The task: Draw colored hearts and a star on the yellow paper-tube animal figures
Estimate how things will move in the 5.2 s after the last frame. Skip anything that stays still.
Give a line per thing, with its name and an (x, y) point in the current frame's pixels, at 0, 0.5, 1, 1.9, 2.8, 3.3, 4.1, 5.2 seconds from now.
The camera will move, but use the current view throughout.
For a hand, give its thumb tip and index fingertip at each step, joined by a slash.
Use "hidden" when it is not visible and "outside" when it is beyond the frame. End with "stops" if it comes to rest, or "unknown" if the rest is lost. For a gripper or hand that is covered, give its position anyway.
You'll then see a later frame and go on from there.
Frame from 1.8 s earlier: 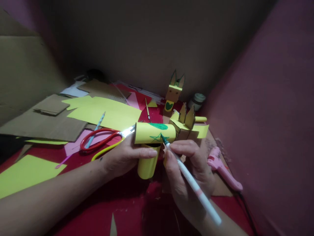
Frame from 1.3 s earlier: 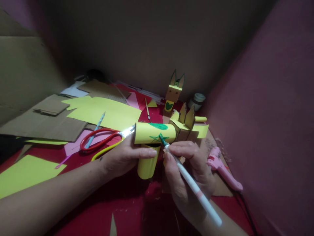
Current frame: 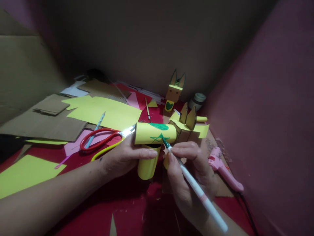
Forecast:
white marker with green tip: (192, 182) (189, 181) (191, 182) (190, 184) (188, 184) (185, 185) (188, 185) (195, 185)
right hand: (171, 156)/(172, 156) (169, 158)/(170, 156) (170, 159)/(170, 158) (169, 159)/(168, 159) (166, 160)/(166, 160) (164, 159)/(163, 159) (168, 158)/(166, 159) (175, 156)/(175, 158)

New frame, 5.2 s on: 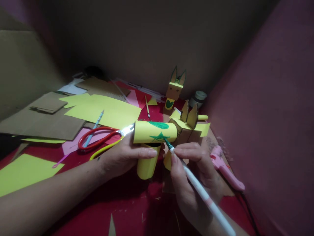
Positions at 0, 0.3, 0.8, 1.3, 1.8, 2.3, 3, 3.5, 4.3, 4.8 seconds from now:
right hand: (175, 155)/(176, 157) (172, 157)/(171, 160) (176, 156)/(176, 160) (179, 155)/(178, 158) (173, 157)/(173, 160) (174, 157)/(175, 160) (174, 157)/(173, 160) (171, 159)/(169, 162) (172, 157)/(172, 159) (169, 159)/(170, 160)

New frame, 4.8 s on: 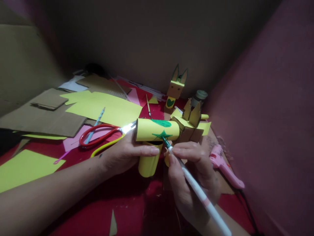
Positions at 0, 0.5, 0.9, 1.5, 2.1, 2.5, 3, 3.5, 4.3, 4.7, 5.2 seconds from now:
white marker with green tip: (195, 185) (192, 185) (191, 185) (191, 185) (189, 185) (187, 186) (188, 186) (186, 187) (194, 186) (194, 186) (188, 188)
right hand: (171, 157)/(172, 157) (168, 157)/(168, 158) (169, 157)/(170, 157) (168, 156)/(168, 157) (167, 158)/(166, 159) (166, 160)/(164, 159) (167, 160)/(165, 159) (164, 159)/(161, 160) (172, 157)/(171, 158) (169, 159)/(169, 159) (166, 158)/(164, 159)

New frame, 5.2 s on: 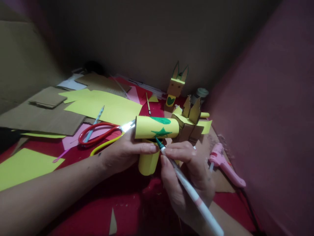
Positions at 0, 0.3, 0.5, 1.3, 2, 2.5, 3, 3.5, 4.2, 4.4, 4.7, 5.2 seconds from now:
white marker with green tip: (188, 187) (191, 186) (191, 185) (188, 185) (188, 184) (192, 184) (196, 183) (193, 180) (197, 181) (199, 182) (199, 182) (196, 181)
left hand: (162, 149)/(171, 129) (163, 150)/(170, 129) (164, 149)/(170, 128) (163, 149)/(170, 128) (164, 148)/(171, 128) (164, 146)/(170, 125) (161, 139)/(168, 122) stops
right hand: (166, 157)/(164, 158) (168, 157)/(168, 157) (168, 156)/(168, 156) (166, 158)/(164, 158) (168, 158)/(166, 157) (170, 156)/(169, 155) (173, 155)/(173, 156) (171, 153)/(170, 155) (176, 152)/(174, 155) (177, 151)/(176, 156) (177, 152)/(176, 154) (175, 152)/(173, 154)

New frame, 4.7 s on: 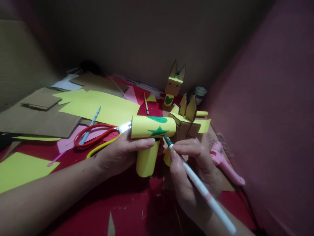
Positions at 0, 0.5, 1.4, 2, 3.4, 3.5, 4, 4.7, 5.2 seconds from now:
right hand: (176, 152)/(174, 155) (174, 153)/(172, 155) (175, 151)/(175, 156) (176, 151)/(174, 156) (171, 154)/(172, 155) (171, 154)/(172, 154) (170, 154)/(170, 154) (170, 154)/(169, 154) (174, 151)/(173, 155)

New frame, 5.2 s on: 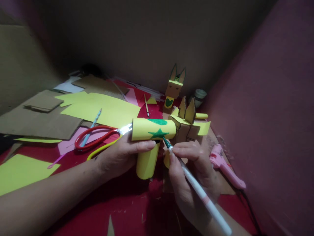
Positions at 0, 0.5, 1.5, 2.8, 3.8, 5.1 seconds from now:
white marker with green tip: (195, 184) (203, 188) (197, 177) (196, 176) (207, 179) (188, 162)
left hand: (161, 142)/(165, 126) (159, 141)/(165, 132) (157, 136)/(164, 133) (158, 139)/(164, 123) (158, 140)/(165, 127) (155, 161)/(156, 116)
right hand: (175, 154)/(173, 157) (180, 159)/(179, 161) (175, 151)/(174, 149) (176, 149)/(176, 150) (185, 156)/(183, 148) (146, 157)/(190, 124)

